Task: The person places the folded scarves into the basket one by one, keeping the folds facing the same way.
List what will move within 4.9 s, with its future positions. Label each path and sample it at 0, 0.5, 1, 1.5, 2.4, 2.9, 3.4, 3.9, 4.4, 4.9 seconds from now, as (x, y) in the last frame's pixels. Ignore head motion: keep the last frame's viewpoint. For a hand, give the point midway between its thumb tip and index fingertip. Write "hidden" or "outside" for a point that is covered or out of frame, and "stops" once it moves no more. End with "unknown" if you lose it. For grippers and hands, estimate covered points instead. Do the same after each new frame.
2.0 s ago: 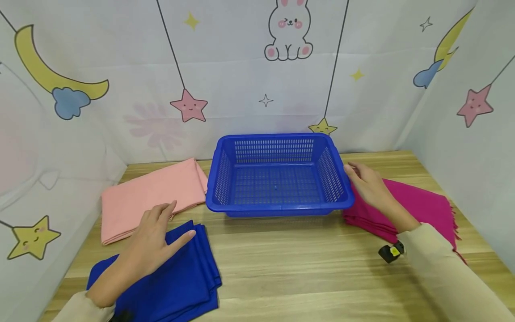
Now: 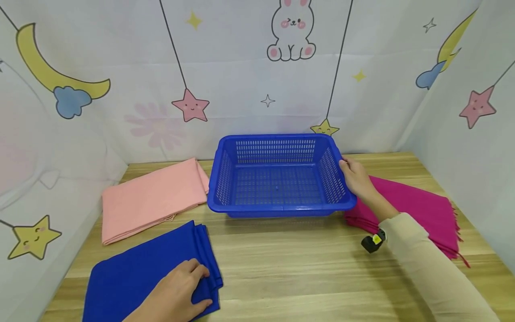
folded blue scarf: (151, 279) (151, 279) (150, 278) (151, 277) (150, 276) (151, 277) (152, 277) (155, 277) (161, 277) (169, 277)
left hand: (208, 289) (207, 288) (208, 292) (205, 289) (202, 284) (201, 283) (204, 284) (207, 287) (211, 289) (218, 291)

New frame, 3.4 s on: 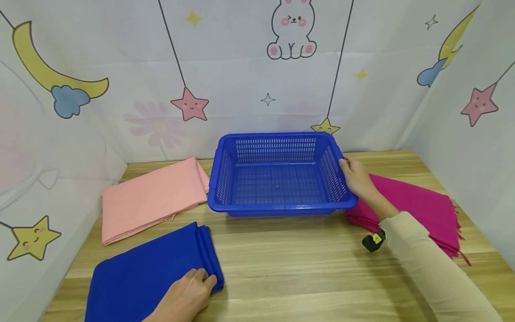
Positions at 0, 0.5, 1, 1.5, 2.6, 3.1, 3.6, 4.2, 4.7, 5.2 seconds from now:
folded blue scarf: (153, 278) (156, 278) (161, 277) (169, 278) (186, 279) (190, 279) (192, 278) (198, 278) (201, 278) (205, 278)
left hand: (205, 284) (208, 287) (212, 289) (219, 291) (237, 290) (240, 290) (243, 290) (248, 292) (252, 292) (258, 294)

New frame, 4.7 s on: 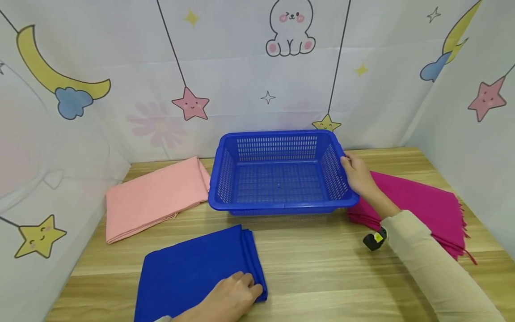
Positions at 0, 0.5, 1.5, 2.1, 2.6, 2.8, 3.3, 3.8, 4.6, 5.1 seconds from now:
folded blue scarf: (200, 276) (205, 276) (214, 276) (217, 276) (221, 275) (222, 275) (226, 274) (229, 274) (237, 275) (241, 275)
left hand: (251, 291) (257, 293) (270, 298) (276, 304) (279, 305) (280, 305) (284, 303) (287, 306) (295, 313) (300, 313)

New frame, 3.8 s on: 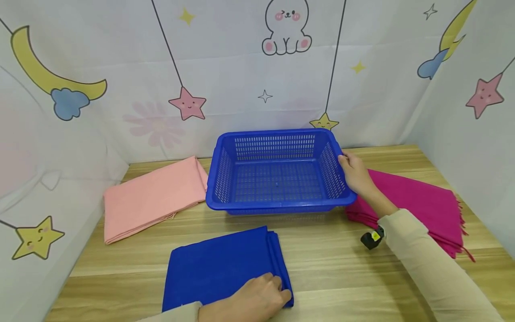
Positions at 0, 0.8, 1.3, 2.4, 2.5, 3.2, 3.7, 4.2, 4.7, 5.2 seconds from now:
folded blue scarf: (227, 274) (235, 274) (239, 275) (250, 275) (251, 275) (254, 275) (256, 275) (259, 276) (261, 277) (263, 277)
left hand: (285, 305) (293, 312) (298, 312) (309, 315) (310, 315) (314, 317) (316, 316) (318, 317) (320, 319) outside

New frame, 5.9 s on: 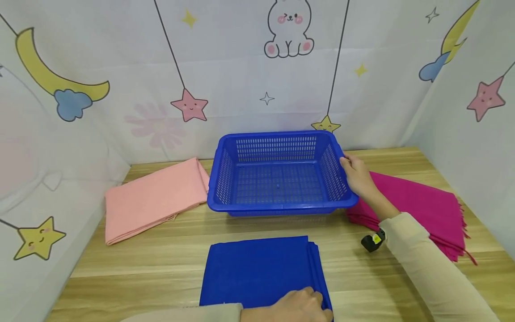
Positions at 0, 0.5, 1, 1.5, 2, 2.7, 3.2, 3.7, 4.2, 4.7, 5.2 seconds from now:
left hand: outside outside outside (315, 308) (304, 292) (285, 277) (269, 268) (258, 264) (247, 259) (238, 253) (225, 249)
right hand: (336, 154) (335, 155) (335, 155) (337, 156) (348, 161) (363, 177) (364, 191) (357, 204) (348, 215) (334, 225) (318, 237)

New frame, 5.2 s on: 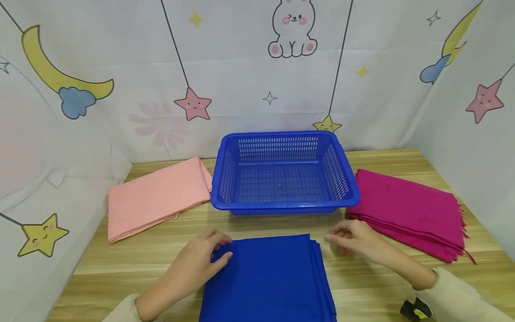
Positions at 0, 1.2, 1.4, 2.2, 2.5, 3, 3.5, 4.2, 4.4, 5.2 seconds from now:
left hand: (229, 247) (211, 247) (211, 250) (214, 254) (215, 255) (215, 257) (216, 261) (216, 264) stops
right hand: (320, 235) (309, 253) (309, 254) (309, 256) (309, 255) (306, 256) (306, 259) (303, 264) stops

